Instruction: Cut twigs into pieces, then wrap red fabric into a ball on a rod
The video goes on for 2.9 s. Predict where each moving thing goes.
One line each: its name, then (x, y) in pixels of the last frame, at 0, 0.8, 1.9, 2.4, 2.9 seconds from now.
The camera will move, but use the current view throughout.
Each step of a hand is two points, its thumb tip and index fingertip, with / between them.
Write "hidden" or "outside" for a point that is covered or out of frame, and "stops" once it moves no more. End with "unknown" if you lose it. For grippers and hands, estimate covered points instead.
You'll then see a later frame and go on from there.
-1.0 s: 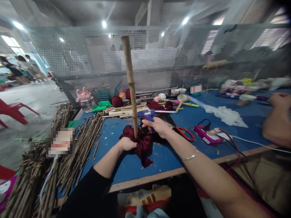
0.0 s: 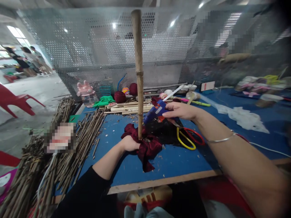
bamboo rod: (140, 78) (152, 71) (140, 89) (142, 89) (138, 89)
blue hot glue gun: (157, 111) (152, 115) (193, 97) (198, 102) (176, 120)
right hand: (161, 115)/(161, 116) (152, 123)/(154, 123) (187, 102)/(203, 95) (196, 109)/(207, 96) (180, 124)/(179, 106)

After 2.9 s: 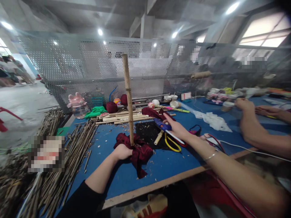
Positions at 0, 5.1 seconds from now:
bamboo rod: (129, 100) (139, 100)
dark red fabric bundle: (139, 154) (132, 141)
blue hot glue gun: (163, 126) (177, 125)
left hand: (139, 151)/(140, 148) (133, 121)/(137, 124)
right hand: (167, 130)/(165, 114) (127, 132)/(123, 134)

